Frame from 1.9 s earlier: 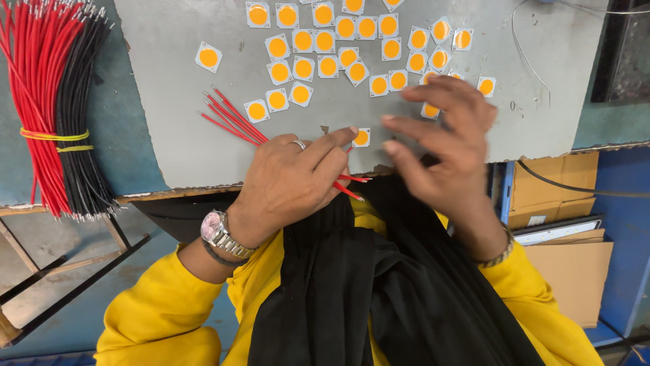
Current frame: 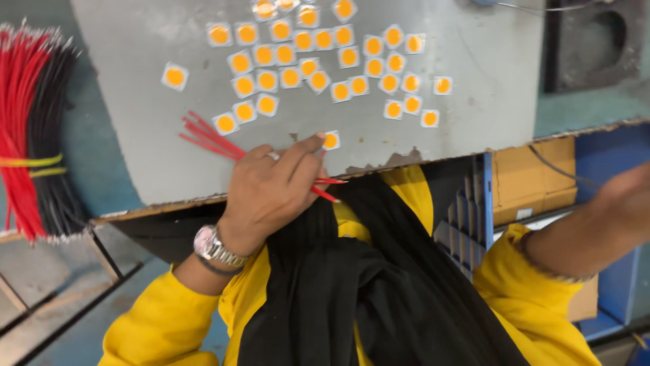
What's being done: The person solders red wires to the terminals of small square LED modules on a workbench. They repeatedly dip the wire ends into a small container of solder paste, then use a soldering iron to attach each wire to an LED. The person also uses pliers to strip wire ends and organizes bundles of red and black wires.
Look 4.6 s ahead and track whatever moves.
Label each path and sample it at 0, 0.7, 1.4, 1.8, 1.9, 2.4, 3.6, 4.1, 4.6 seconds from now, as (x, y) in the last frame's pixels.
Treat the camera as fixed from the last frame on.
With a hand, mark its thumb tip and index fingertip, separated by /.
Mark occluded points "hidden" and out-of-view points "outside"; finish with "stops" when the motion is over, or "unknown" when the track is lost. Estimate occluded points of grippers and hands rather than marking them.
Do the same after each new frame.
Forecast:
blue soldering iron: hidden (484, 151) (480, 156) (471, 155) (472, 155) (485, 118) (365, 86) (371, 99) (365, 111)
small bunch of red wires: (256, 161) (262, 157) (262, 157) (263, 156) (263, 157) (262, 155) (220, 150) (229, 135) (237, 158)
square yellow LED module: (330, 140) (327, 133) (325, 134) (327, 134) (327, 134) (325, 135) (276, 79) stops
square yellow LED module: (318, 80) (318, 80) (318, 80) (318, 80) (318, 80) (318, 80) (318, 80) (339, 121) (331, 132)
left hand: (316, 162)/(306, 164) (319, 162)/(314, 155) (317, 162)/(314, 156) (317, 162)/(314, 156) (317, 162)/(314, 156) (324, 165)/(316, 153) (283, 133)/(281, 116) (285, 122)/(282, 102) (298, 159)/(299, 143)
right hand: outside/(646, 135) (431, 140)/(446, 130) (433, 143)/(451, 131) (418, 142)/(433, 136) (418, 142)/(435, 137) (478, 129)/(493, 87) (338, 120)/(351, 88) (345, 130)/(357, 100) (340, 139)/(353, 119)

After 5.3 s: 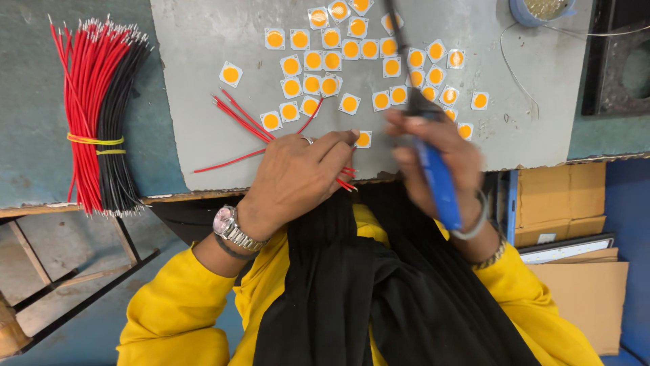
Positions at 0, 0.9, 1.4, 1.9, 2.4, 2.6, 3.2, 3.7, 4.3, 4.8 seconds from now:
blue soldering iron: (425, 132) (501, 178) (488, 186) (498, 178) (379, 100) (409, 128) (397, 122) (391, 132) (508, 181) (489, 184)
small bunch of red wires: (284, 148) (283, 144) (284, 144) (285, 144) (240, 151) (237, 149) (260, 149) (276, 142) stops
square yellow LED module: (330, 85) (330, 85) (330, 85) (330, 85) (309, 91) (300, 89) stops
square yellow LED module: (363, 139) (363, 140) (366, 139) (366, 138) (334, 121) (332, 93) (323, 81) stops
square yellow LED module: (349, 104) (349, 104) (349, 104) (349, 104) (353, 106) (376, 143) (366, 139) (361, 143) stops
left hand: (340, 161)/(345, 144) (343, 171)/(344, 149) (347, 174)/(345, 152) (346, 175)/(344, 151) (307, 158)/(306, 138) (307, 146)/(309, 124) (326, 158)/(327, 144) (344, 172)/(338, 155) stops
right hand: (400, 150)/(416, 125) (481, 166)/(487, 156) (450, 168)/(459, 165) (472, 163)/(480, 157) (377, 119)/(368, 101) (398, 141)/(396, 121) (374, 148)/(382, 122) (371, 148)/(379, 130) (502, 167)/(501, 156) (465, 172)/(470, 159)

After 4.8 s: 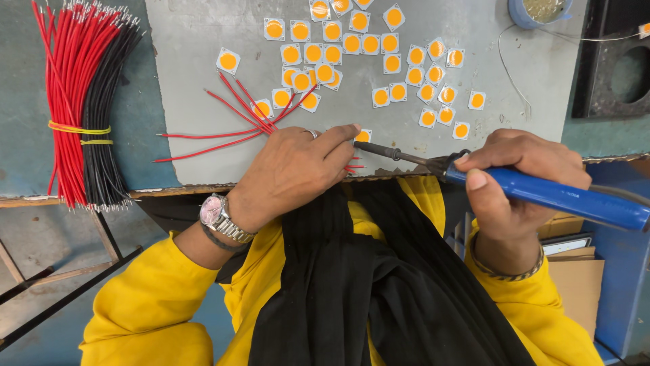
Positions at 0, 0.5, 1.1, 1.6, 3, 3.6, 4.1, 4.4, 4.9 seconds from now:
blue soldering iron: (493, 179) (505, 177) (497, 173) (429, 100) (362, 117) (445, 120) (396, 111) (404, 118) (528, 177)
small bunch of red wires: (276, 133) (277, 134) (278, 136) (274, 132) (228, 126) (271, 131) (270, 129) (275, 128) (280, 129)
square yellow LED module: (363, 137) (362, 137) (364, 135) (363, 136) (358, 67) stops
square yellow LED module: (381, 97) (381, 97) (381, 97) (381, 97) (381, 97) (381, 97) (371, 132) stops
left hand: (343, 164)/(338, 151) (335, 163)/(337, 151) (335, 161)/(336, 150) (340, 167)/(345, 146) (291, 151)/(290, 139) (343, 155)/(342, 148) (344, 156)/(337, 150) (347, 172)/(347, 150) (349, 173)/(352, 144)
right hand: (470, 166)/(473, 154) (489, 165)/(492, 155) (474, 160)/(477, 153) (418, 116)/(419, 91) (357, 152)/(352, 122) (407, 140)/(436, 118) (376, 133)/(385, 110) (384, 135)/(393, 121) (531, 167)/(525, 156)

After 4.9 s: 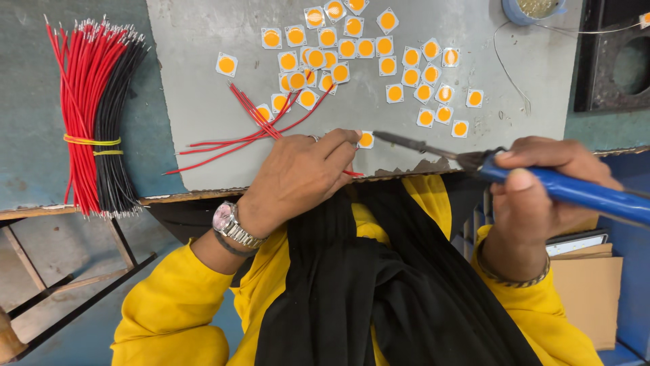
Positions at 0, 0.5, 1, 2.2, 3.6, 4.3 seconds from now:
blue soldering iron: (518, 175) (498, 177) (492, 180) (515, 181) (429, 119) (552, 177)
square yellow LED module: (395, 93) (395, 93) (395, 93) (395, 93) (395, 93) (372, 132)
left hand: (347, 177)/(348, 150) (348, 176)/(345, 153) (346, 168)/(343, 157) (342, 174)/(339, 163) (343, 161)/(343, 152) (355, 160)/(351, 145)
right hand: (519, 166)/(515, 154) (477, 167)/(478, 157) (470, 169)/(472, 158) (494, 165)/(493, 159) (394, 140)/(418, 118) (559, 165)/(558, 153)

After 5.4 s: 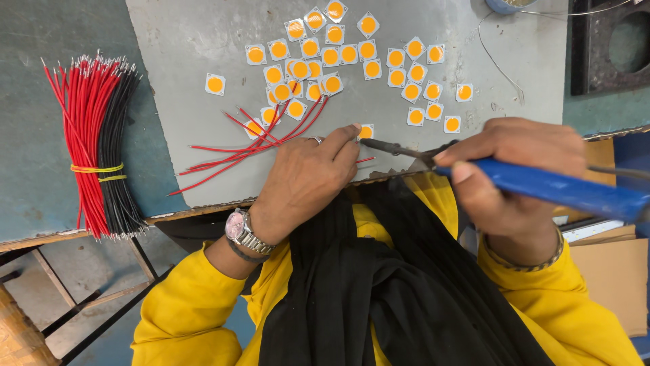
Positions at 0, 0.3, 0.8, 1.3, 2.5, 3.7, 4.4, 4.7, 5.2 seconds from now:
blue soldering iron: (493, 172) (507, 163) (474, 118) (428, 116) (536, 169) (523, 168) (543, 177) (563, 160) (573, 155)
square yellow LED module: (366, 131) (366, 132) (359, 91) (369, 102) stops
square yellow LED module: (415, 116) (415, 116) (415, 116) (406, 121) (388, 137) (388, 135) (387, 136) (385, 129) (370, 107)
left hand: (347, 160)/(343, 153) (346, 160)/(344, 153) (345, 148)/(341, 128) (354, 151)/(359, 126) (367, 160)/(363, 148) (369, 160)/(364, 148) (368, 160)/(366, 147) (367, 154)/(368, 141) (360, 149)/(333, 112)
right hand: (456, 158)/(454, 152) (480, 152)/(477, 143) (450, 128)/(460, 110) (402, 142)/(418, 116) (530, 160)/(528, 148) (502, 155)/(503, 146) (527, 168)/(525, 156) (570, 152)/(569, 147) (580, 152)/(575, 146)

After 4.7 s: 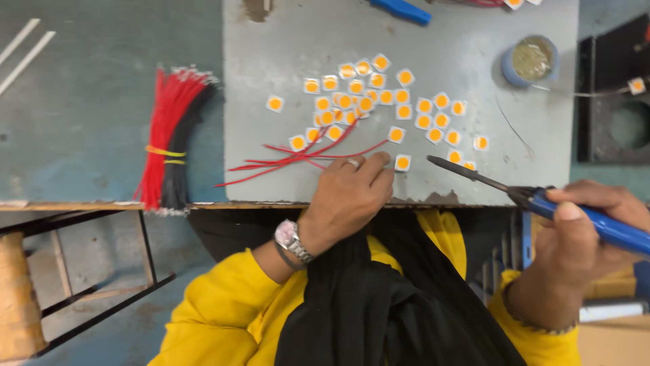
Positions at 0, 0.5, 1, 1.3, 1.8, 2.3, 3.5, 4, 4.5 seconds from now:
blue soldering iron: (564, 212) (574, 212) (574, 208) (570, 202) (570, 205) (572, 213) outside hidden hidden
small bunch of red wires: (302, 158) (300, 161) (294, 162) (292, 161) (296, 167) (313, 165) hidden hidden hidden
square yellow LED module: (403, 163) (392, 142) (386, 141) (386, 141) (376, 143) (386, 146) hidden hidden hidden
bunch of red-wired LED modules: (493, 3) (493, 3) hidden hidden hidden hidden hidden hidden (404, 2)
left hand: (384, 183)/(386, 170) (378, 177)/(359, 141) (323, 148)/(316, 146) (319, 145)/(315, 145) (308, 161)/(307, 160) (346, 184)/(329, 160) unknown
right hand: (569, 205)/(570, 202) (579, 208)/(576, 204) (583, 209)/(573, 202) (582, 208)/(569, 202) (578, 210)/(566, 205) (583, 208)/(575, 203) outside/(648, 250) unknown

